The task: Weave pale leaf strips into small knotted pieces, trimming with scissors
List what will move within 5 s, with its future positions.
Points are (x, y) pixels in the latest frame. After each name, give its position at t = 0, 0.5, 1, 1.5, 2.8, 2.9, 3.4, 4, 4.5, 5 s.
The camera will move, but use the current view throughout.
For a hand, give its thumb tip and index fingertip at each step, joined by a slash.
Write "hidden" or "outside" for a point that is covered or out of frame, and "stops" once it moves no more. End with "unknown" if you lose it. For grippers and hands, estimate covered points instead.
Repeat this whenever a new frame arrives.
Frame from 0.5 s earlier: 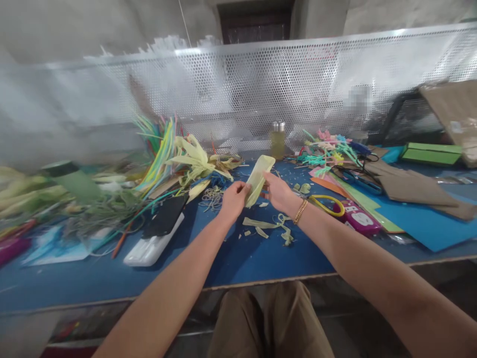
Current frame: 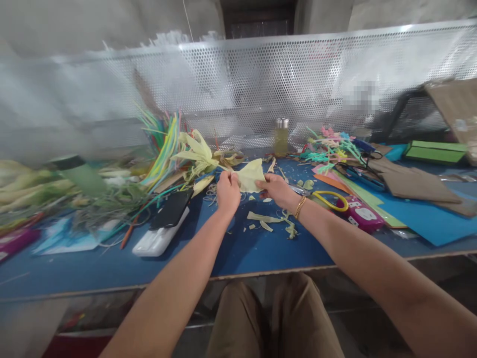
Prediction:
single pale corn husk leaf: (250, 176) (266, 179) (309, 161) (269, 177) (273, 173) (270, 173) (261, 177) (262, 175) (248, 200) (248, 194)
left hand: (235, 174)/(236, 178) (263, 190)/(252, 198) (263, 194)/(259, 206) (263, 187)/(255, 193) (262, 183)/(255, 185) (263, 182)/(258, 184) (249, 174)/(247, 181) (256, 184)/(250, 187) (238, 172)/(234, 172) (222, 162)/(227, 172)
right hand: (253, 185)/(259, 184) (265, 168)/(266, 169) (316, 148)/(313, 152) (276, 158)/(278, 164) (260, 176)/(265, 174) (258, 179)/(264, 177) (259, 180)/(260, 180) (261, 179)/(265, 179) (247, 206)/(252, 204) (249, 201)/(257, 201)

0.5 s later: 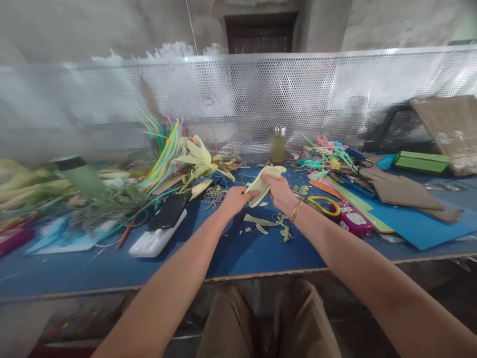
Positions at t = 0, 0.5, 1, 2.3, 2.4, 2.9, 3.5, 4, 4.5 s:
single pale corn husk leaf: (262, 184) (303, 168) (265, 182) (269, 178) (266, 178) (257, 182) (258, 180) (245, 204) (245, 198)
left hand: (259, 194)/(249, 202) (259, 198)/(255, 210) (259, 192)/(251, 197) (258, 188)/(252, 190) (259, 187)/(255, 188) (247, 179)/(244, 185) (253, 189)/(247, 191) (236, 176)/(232, 177) (221, 167)/(225, 176)
right hand: (261, 173)/(263, 175) (310, 156)/(307, 160) (272, 165)/(274, 170) (256, 181)/(261, 179) (255, 184)/(261, 182) (256, 185)/(257, 185) (258, 184)/(261, 184) (244, 209)/(248, 207) (245, 205)/(253, 205)

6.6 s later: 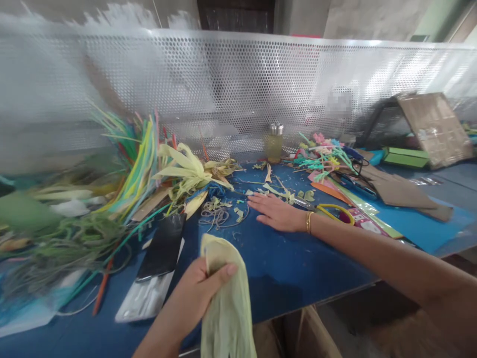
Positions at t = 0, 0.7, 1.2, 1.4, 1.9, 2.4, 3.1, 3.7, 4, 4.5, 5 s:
single pale corn husk leaf: (226, 298) (277, 303) (253, 286) (257, 271) (256, 251) (257, 216) (265, 209) (271, 203) (271, 198) stops
pale husk scraps: (276, 197) (315, 208) stops
left hand: (241, 266)/(234, 274) (295, 288)/(287, 294) (267, 256)/(260, 263) (269, 246)/(263, 250) (269, 232)/(263, 234) (264, 202)/(258, 203) (263, 212)/(253, 217) (263, 218)/(259, 222) (263, 214)/(259, 217) (265, 221)/(257, 218) (268, 212)/(260, 213)
right hand: (256, 220)/(246, 207) (220, 253)/(206, 247) (271, 204)/(257, 204) (280, 201)/(273, 204) (277, 190)/(273, 196) (262, 189)/(255, 200) (263, 198)/(264, 197) (273, 189)/(273, 189) (262, 205)/(262, 198) (262, 199)/(265, 195) (265, 197)/(266, 192)

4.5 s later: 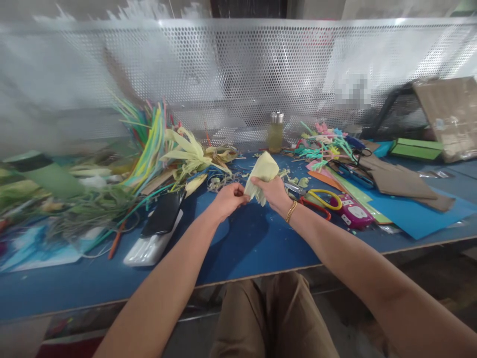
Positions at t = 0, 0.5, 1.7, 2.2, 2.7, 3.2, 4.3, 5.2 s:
single pale corn husk leaf: (262, 177) (261, 177) (253, 176) (229, 177) (231, 184) (224, 178) (219, 180) (218, 181)
scissors with red and yellow handles: (317, 200) (317, 200) (317, 200) (309, 202) (331, 195) (338, 200) (272, 222) (270, 219)
left hand: (252, 200)/(245, 196) (254, 191)/(248, 193) (253, 190)/(249, 188) (239, 181)/(236, 177) (244, 183)/(241, 186) (236, 173)/(237, 182) (241, 178)/(235, 171) (242, 178)/(235, 171)
right hand: (250, 180)/(255, 177) (252, 177)/(256, 174) (245, 198)/(249, 195) (309, 199)/(313, 195) (325, 202)/(327, 179) (326, 203)/(317, 194) (257, 217)/(264, 210) (257, 217)/(266, 213)

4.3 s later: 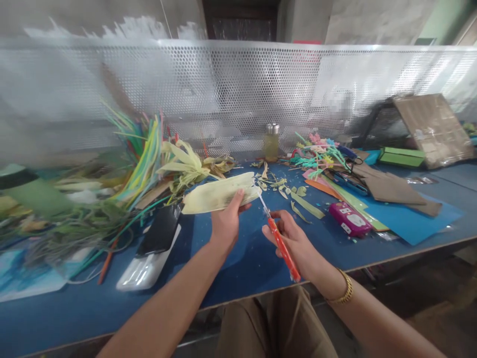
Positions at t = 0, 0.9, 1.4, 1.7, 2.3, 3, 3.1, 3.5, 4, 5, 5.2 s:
single pale corn husk leaf: (221, 194) (220, 195) (222, 196) (222, 196) (225, 196) (225, 195) (226, 196) (228, 197) (226, 196) (257, 196) (249, 196)
scissors with red and yellow handles: (277, 237) (276, 233) (278, 232) (277, 231) (278, 229) (279, 229) (280, 228) (280, 225) (292, 223) (324, 217) (324, 217)
left hand: (244, 191)/(237, 184) (244, 191)/(236, 184) (246, 192)/(239, 187) (248, 193)/(242, 187) (249, 194)/(243, 187) (251, 194)/(244, 188) (252, 195)/(246, 189) (253, 196)/(249, 193) (252, 196)/(245, 187) (262, 207)/(261, 202) (261, 208)/(256, 205)
right hand: (262, 231)/(267, 223) (262, 231)/(269, 226) (265, 229)/(269, 230) (265, 227)/(268, 225) (265, 222)/(268, 223) (267, 220)/(269, 224) (270, 217)/(271, 223) (269, 216)/(270, 221) (280, 214)/(282, 218) (254, 193)/(258, 188) (248, 191)/(250, 191)

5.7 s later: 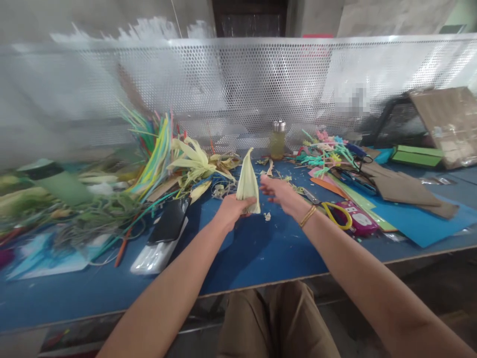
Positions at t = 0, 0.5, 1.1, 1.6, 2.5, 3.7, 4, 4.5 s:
single pale corn husk leaf: (248, 185) (263, 183) (255, 185) (259, 183) (247, 216) (236, 189) (251, 201) (258, 196)
left hand: (261, 199)/(255, 197) (265, 210)/(259, 212) (254, 190)/(249, 198) (247, 186)/(242, 198) (210, 171)/(213, 178) (229, 180)/(227, 189) (250, 188)/(247, 194) (255, 195)/(248, 198)
right hand: (262, 177)/(264, 184) (264, 177)/(264, 180) (254, 185)/(254, 188) (260, 179)/(262, 187) (241, 214)/(248, 218) (254, 207)/(252, 200) (248, 202)/(250, 197) (252, 194)/(253, 193)

